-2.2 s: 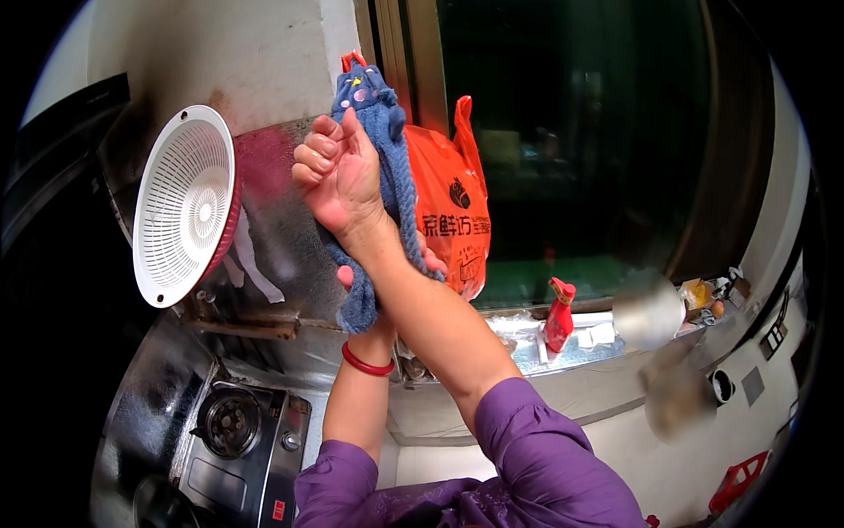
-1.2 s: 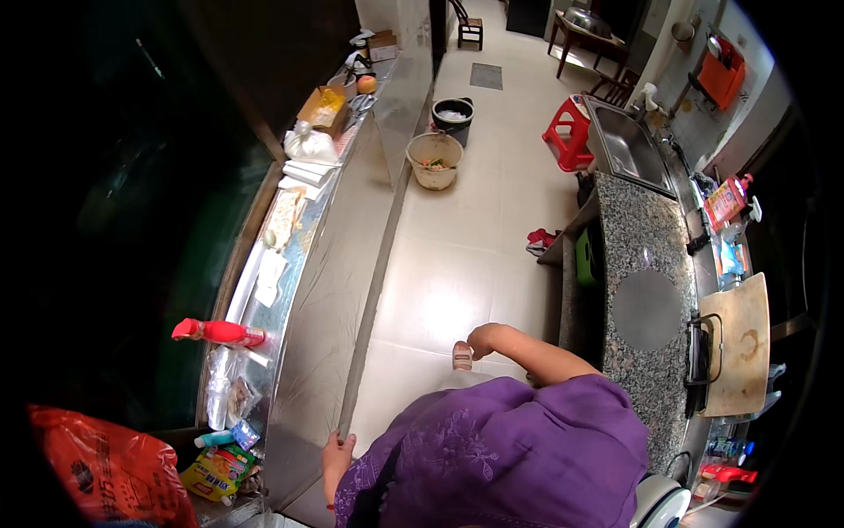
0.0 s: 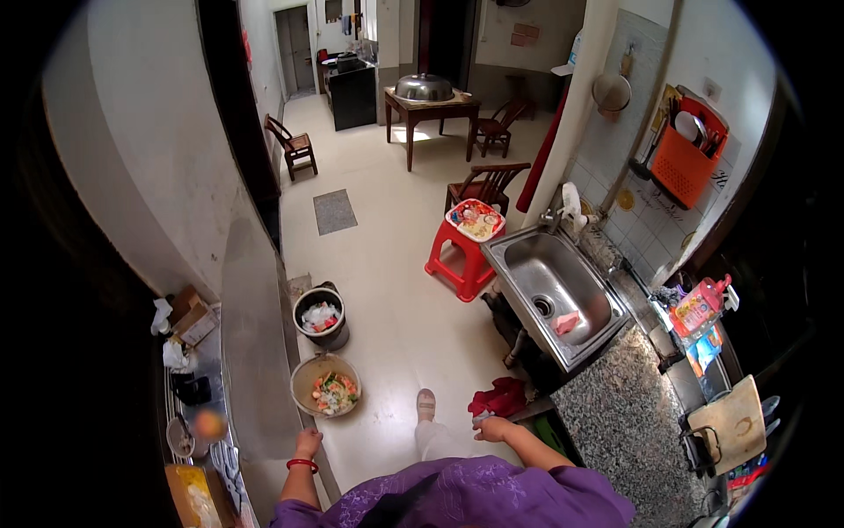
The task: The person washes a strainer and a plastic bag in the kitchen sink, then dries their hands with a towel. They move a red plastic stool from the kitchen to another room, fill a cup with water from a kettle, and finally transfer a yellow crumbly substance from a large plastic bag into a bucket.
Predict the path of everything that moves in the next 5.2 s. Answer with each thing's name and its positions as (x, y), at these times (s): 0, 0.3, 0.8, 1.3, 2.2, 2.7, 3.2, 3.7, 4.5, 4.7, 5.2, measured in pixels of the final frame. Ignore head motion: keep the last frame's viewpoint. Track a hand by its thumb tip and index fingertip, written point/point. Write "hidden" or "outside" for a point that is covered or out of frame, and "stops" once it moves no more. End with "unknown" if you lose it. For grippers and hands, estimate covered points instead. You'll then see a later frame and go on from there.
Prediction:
left hand: (321, 436)/(318, 435) (344, 392)/(339, 392) (326, 330)/(320, 335) (361, 194)/(359, 196) (335, 164)/(331, 168) (324, 146)/(322, 149) (311, 134)/(309, 139) (295, 115)/(293, 118) (285, 109)/(284, 111) (299, 99)/(300, 102) (330, 97)/(332, 99)
right hand: (476, 439)/(476, 430) (468, 370)/(469, 367) (426, 273)/(426, 274) (446, 230)/(451, 236) (405, 160)/(407, 164) (387, 129)/(390, 132) (352, 111)/(353, 113) (348, 107)/(349, 109) (310, 110)/(310, 113) (288, 119)/(286, 120) (288, 122)/(287, 122)

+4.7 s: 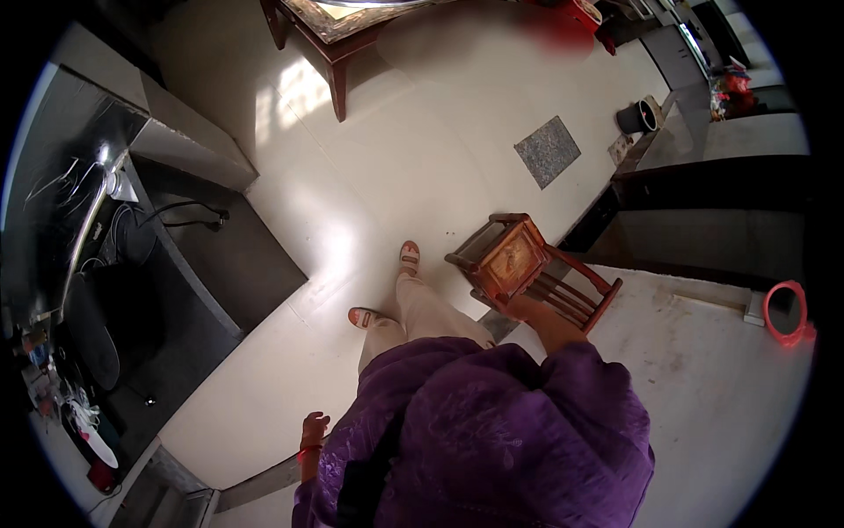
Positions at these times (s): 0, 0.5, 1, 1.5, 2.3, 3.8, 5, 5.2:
white dishcloth: outside outside outside outside outside outside outside (659, 10)
left hand: (327, 419)/(322, 415) (331, 274)/(327, 266) (298, 235)/(293, 231) (391, 126)/(385, 126) (499, 57)/(490, 55) outside (660, 3)/(659, 2) (660, 5)/(658, 2)
right hand: (511, 319)/(515, 319) (497, 324)/(496, 327) (489, 265)/(485, 269) (498, 248)/(495, 252) (589, 147)/(586, 148) (658, 92)/(656, 94) outside outside/(643, 1)

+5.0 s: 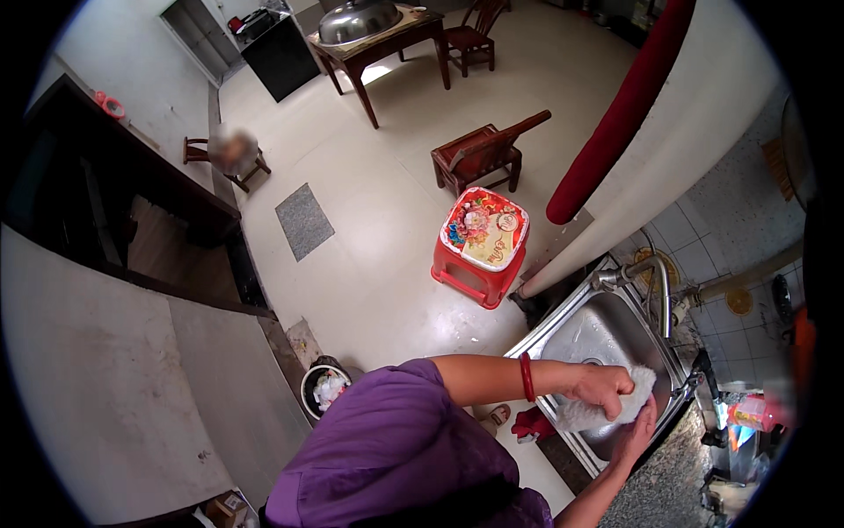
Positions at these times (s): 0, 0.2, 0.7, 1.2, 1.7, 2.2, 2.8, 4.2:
white dishcloth: (615, 401) (579, 435) (590, 440) (607, 409) (659, 294) (641, 291) stops
left hand: (604, 419)/(609, 414) (597, 424)/(612, 419) (592, 438)/(600, 433) (580, 419)/(586, 405) (518, 383)/(518, 379) (459, 435)/(457, 434) (380, 403)/(377, 394) (342, 335)/(341, 340)
right hand: (652, 406)/(645, 392) (629, 392)/(604, 386) (628, 409)/(627, 394) (634, 400)/(634, 393) (700, 272)/(697, 263) (685, 306)/(684, 303) (559, 345)/(558, 347) (451, 250)/(455, 248)

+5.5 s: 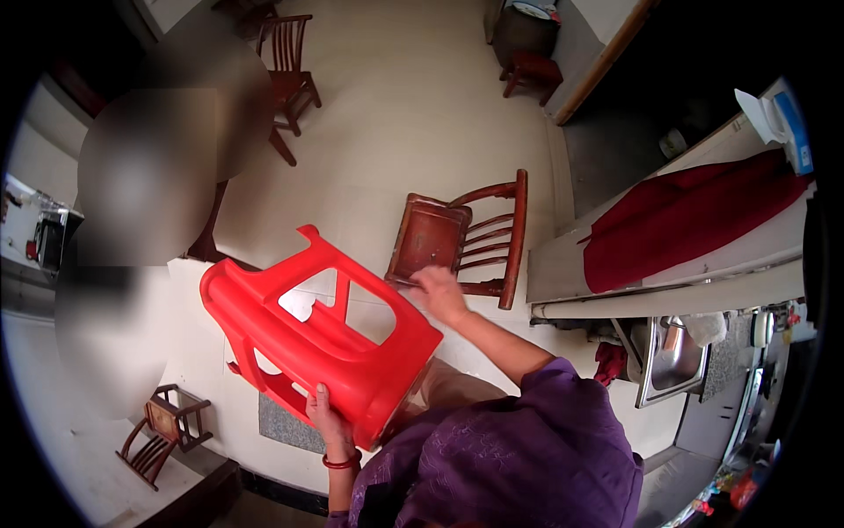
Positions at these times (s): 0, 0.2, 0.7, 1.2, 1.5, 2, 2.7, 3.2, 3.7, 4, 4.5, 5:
red plastic stool with floral seat: (327, 343) (314, 292) (324, 168) (393, 78) (405, 31) outside outside outside hidden hidden hidden outside
wooden chair with slatted back: (452, 240) (455, 246) (492, 269) (508, 285) (502, 264) hidden hidden hidden hidden (497, 294) stops
left hand: (320, 394)/(323, 385) (289, 339)/(297, 334) (267, 201)/(282, 202) (341, 73)/(350, 81) (357, 27)/(367, 36) outside outside outside unknown
right hand: (422, 304)/(430, 291) (498, 268)/(518, 256) (543, 299)/(558, 292) (550, 297)/(573, 302) (537, 248)/(550, 257) (502, 127)/(502, 133) (484, 20)/(487, 22) outside outside outside outside outside

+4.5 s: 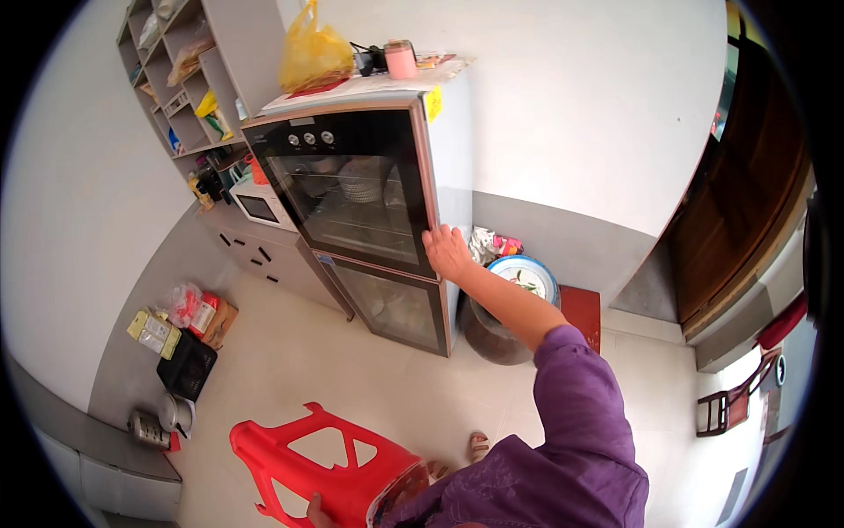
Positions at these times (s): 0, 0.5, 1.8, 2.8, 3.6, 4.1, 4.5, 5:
red plastic stool with floral seat: hidden (365, 437) (703, 503) hidden hidden hidden hidden hidden
right hand: (431, 250)/(431, 243) (404, 409)/(410, 409) (696, 521)/outside unknown

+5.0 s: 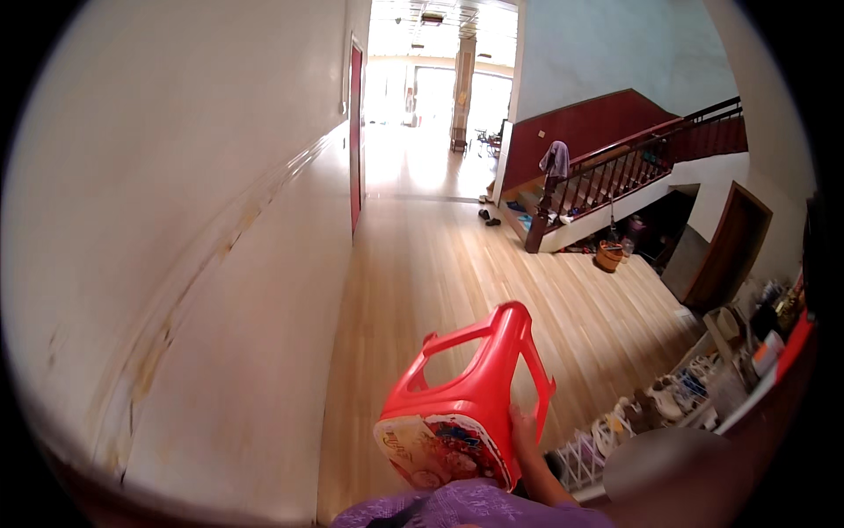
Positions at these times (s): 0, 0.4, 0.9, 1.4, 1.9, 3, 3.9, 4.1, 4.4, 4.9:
red plastic stool with floral seat: (468, 403) (463, 320) (497, 264) (483, 222) (464, 188) (438, 155) (424, 154) stops
left hand: (336, 523)/(334, 521) (337, 444)/(335, 447) (388, 290)/(386, 292) (372, 305)/(370, 309) (392, 232)/(390, 234) (398, 193)/(395, 196) (414, 158)/(414, 161) (415, 155)/(415, 157) (419, 154)/(420, 157) (428, 155)/(426, 157)
right hand: (514, 405)/(503, 417) (505, 316)/(496, 326) (520, 261)/(512, 271) (504, 215)/(498, 220) (485, 181)/(481, 185) (452, 149)/(449, 151) (441, 150)/(436, 151) (439, 152)/(435, 152) (432, 152)/(429, 152) (423, 150)/(422, 151)

